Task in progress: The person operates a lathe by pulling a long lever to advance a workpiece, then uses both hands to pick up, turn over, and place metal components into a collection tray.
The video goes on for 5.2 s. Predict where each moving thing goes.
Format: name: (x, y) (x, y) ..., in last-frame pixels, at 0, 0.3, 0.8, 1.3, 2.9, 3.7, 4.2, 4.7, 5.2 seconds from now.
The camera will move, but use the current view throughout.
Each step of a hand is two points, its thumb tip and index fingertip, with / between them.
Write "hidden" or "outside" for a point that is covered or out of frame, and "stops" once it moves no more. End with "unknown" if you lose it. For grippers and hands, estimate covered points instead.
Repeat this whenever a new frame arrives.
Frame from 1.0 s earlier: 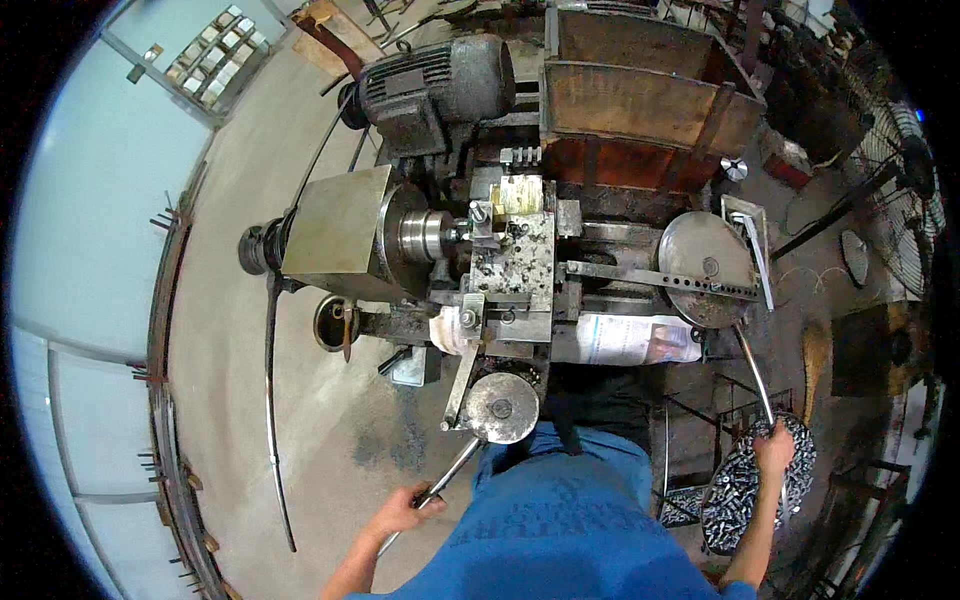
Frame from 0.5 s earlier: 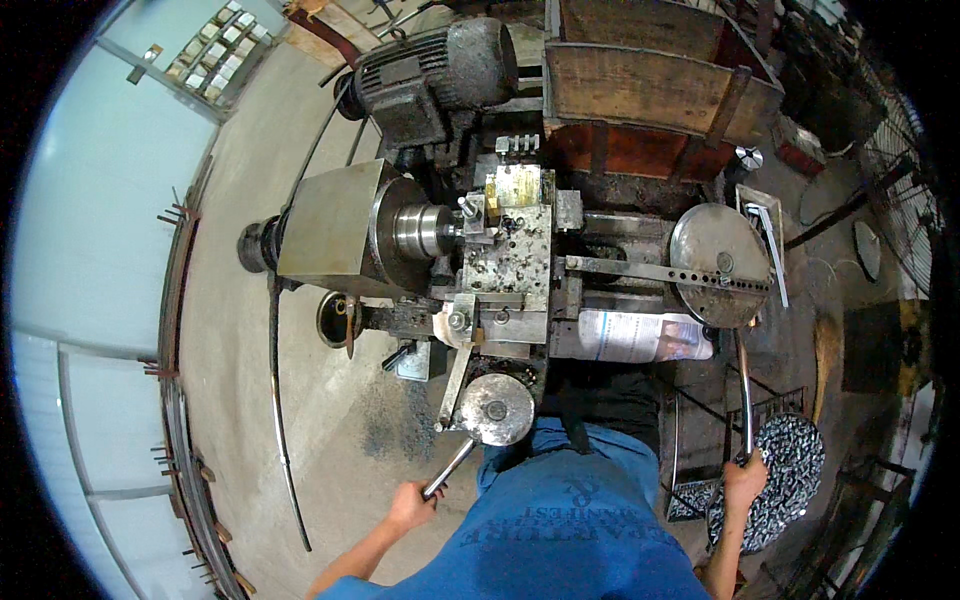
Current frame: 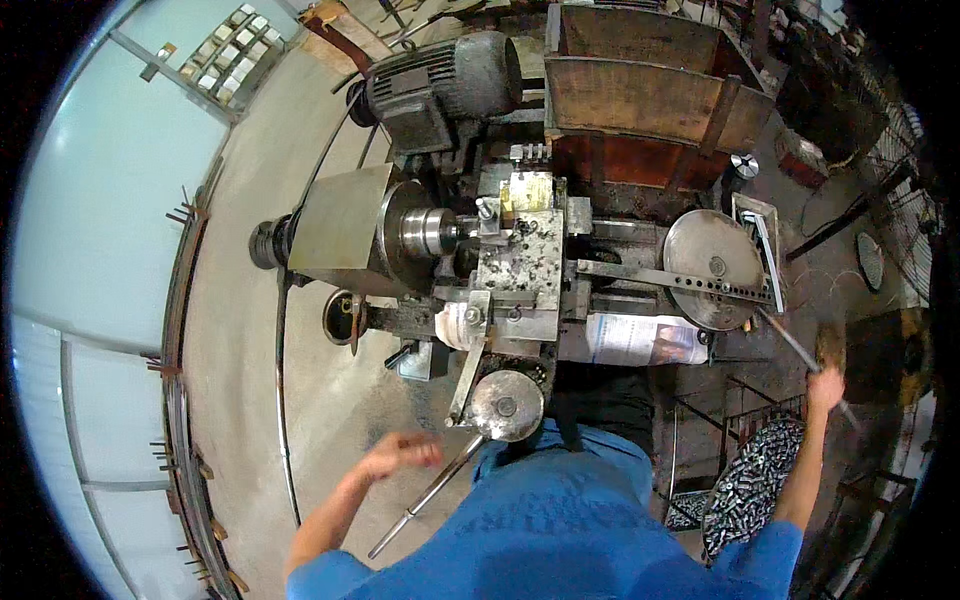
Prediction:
long steel collet lever: (281, 402) (281, 402) (281, 402) (281, 416) (275, 447) stops
small machined metal sleeve: (466, 228) (466, 228) (466, 228) hidden (502, 345) (510, 347) (520, 337) (521, 335) (565, 226)
left hand: (429, 449)/(432, 441) (402, 367)/(389, 358) (413, 364)/(403, 363) (274, 416)/(280, 425) (474, 352)/(497, 326) (480, 350)/(500, 331) (488, 354)/(499, 323) (492, 345)/(506, 323) (429, 353)/(434, 326)
right hand: (812, 378)/(827, 358) (781, 374)/(801, 343) (721, 330)/(723, 297) (466, 261)/(465, 248) (521, 407)/(490, 374) (528, 410)/(496, 384) (543, 397)/(510, 368) (549, 390)/(510, 365) (586, 296)/(559, 251)

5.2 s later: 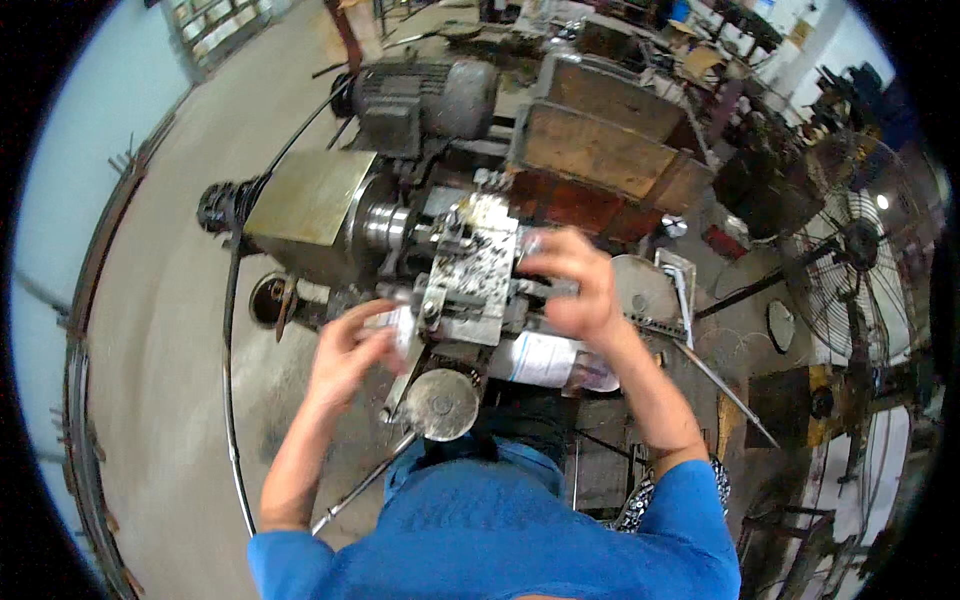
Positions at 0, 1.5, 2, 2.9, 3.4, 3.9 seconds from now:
long steel collet lever: (228, 390) (214, 356) (221, 395) (221, 395) (230, 375) (188, 368)
small cylindrical metal blank: hidden hidden (572, 381) (427, 222) hidden hidden
left hand: (393, 330)/(396, 309) (221, 355)/(221, 360) (402, 342)/(412, 322) (295, 327)/(288, 306) (247, 413)/(231, 398) (184, 390)/(183, 382)
right hand: (549, 301)/(534, 259) (672, 467)/(676, 461) (588, 436)/(580, 396) (451, 272)/(446, 253) (422, 242)/(432, 234) (412, 234)/(420, 227)

